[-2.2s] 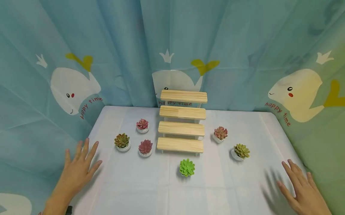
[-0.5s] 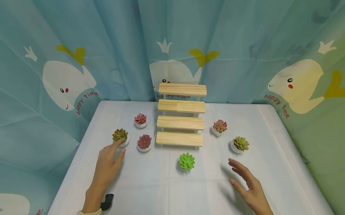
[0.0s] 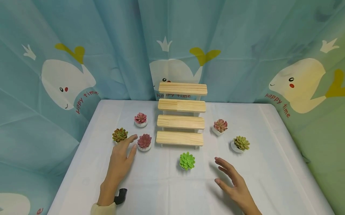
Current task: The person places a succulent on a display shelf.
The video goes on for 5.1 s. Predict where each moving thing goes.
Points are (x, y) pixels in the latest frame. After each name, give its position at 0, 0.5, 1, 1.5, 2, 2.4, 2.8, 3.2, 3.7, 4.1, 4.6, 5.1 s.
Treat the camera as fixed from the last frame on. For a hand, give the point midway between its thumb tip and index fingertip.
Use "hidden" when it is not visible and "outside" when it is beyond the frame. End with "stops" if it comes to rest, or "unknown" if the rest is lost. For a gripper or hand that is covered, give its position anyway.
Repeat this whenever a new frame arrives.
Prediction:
bright green succulent in white pot: (187, 162) (187, 162) (187, 162) (187, 162) (187, 162) (187, 161) (188, 160) (191, 153) (197, 139) (199, 132) (198, 124) (198, 120)
left hand: (136, 141) (147, 131) (152, 124) (157, 120) stops
right hand: (217, 170) (202, 167) (195, 166) (190, 164) (188, 164) (189, 163) (190, 161) (192, 154) (198, 141) (200, 133) (199, 126) (200, 122)

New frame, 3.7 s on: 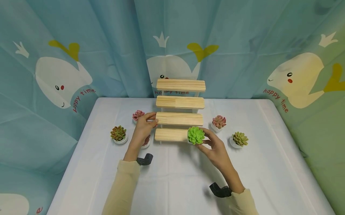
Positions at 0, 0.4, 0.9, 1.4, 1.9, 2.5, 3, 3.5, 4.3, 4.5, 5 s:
bright green succulent in white pot: (196, 136) (198, 129) (197, 121) (197, 117) stops
right hand: (197, 138) (199, 130) (198, 123) (199, 119) (198, 118) (198, 118) (202, 119) (213, 123) (241, 132) (245, 134) (244, 139)

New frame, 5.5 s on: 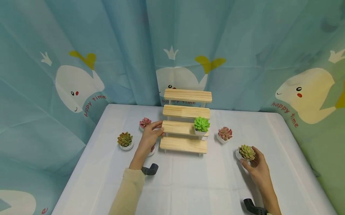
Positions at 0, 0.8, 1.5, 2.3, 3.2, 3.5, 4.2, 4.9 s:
olive green succulent in round white pot: (246, 153) (245, 152) (238, 143) (224, 115) (207, 106) stops
right hand: (247, 154) (245, 153) (237, 144) (224, 116) (208, 107) (208, 107) (208, 109) (218, 114)

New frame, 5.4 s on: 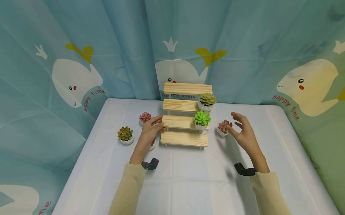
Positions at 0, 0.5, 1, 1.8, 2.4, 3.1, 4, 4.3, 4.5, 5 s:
pink-green succulent in square white pot: (224, 128) (224, 128) (225, 129) (225, 128) (228, 115) (229, 90) (209, 81) stops
left hand: (163, 119) (163, 120) (163, 120) (163, 120) (163, 119) (163, 119) (163, 119) (163, 119) (163, 119) (158, 124)
right hand: (229, 120) (230, 128) (228, 129) (228, 129) (230, 116) (231, 91) (211, 81) (209, 81) (209, 81) (216, 89)

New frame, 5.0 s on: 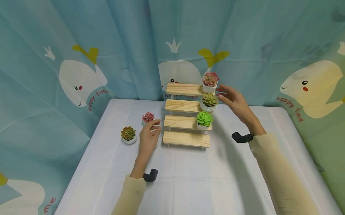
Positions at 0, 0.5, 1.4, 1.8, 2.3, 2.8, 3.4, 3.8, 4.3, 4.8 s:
dark red succulent in round white pot: (155, 142) (155, 142) (152, 140) (150, 140) (152, 131) (162, 124) (172, 118) stops
left hand: (160, 124) (150, 134) (150, 140) (149, 140) (152, 131) (163, 124) (173, 117) (173, 117) (167, 119) (143, 126)
right hand: (219, 90) (220, 109) (210, 129) (206, 133) stops

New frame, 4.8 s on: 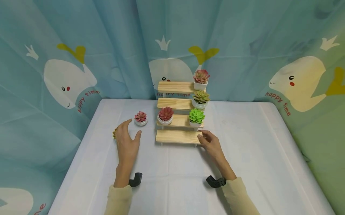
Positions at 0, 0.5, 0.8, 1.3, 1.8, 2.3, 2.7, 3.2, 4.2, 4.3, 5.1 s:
green-brown succulent in round white pot: (115, 134) (115, 134) (121, 135) (121, 134) (121, 134) (128, 124) (143, 109) (157, 97) (165, 96) stops
left hand: (135, 126) (123, 133) (121, 133) (120, 135) (120, 135) (128, 124) (144, 109) (158, 98) (164, 96) (164, 96) (160, 97)

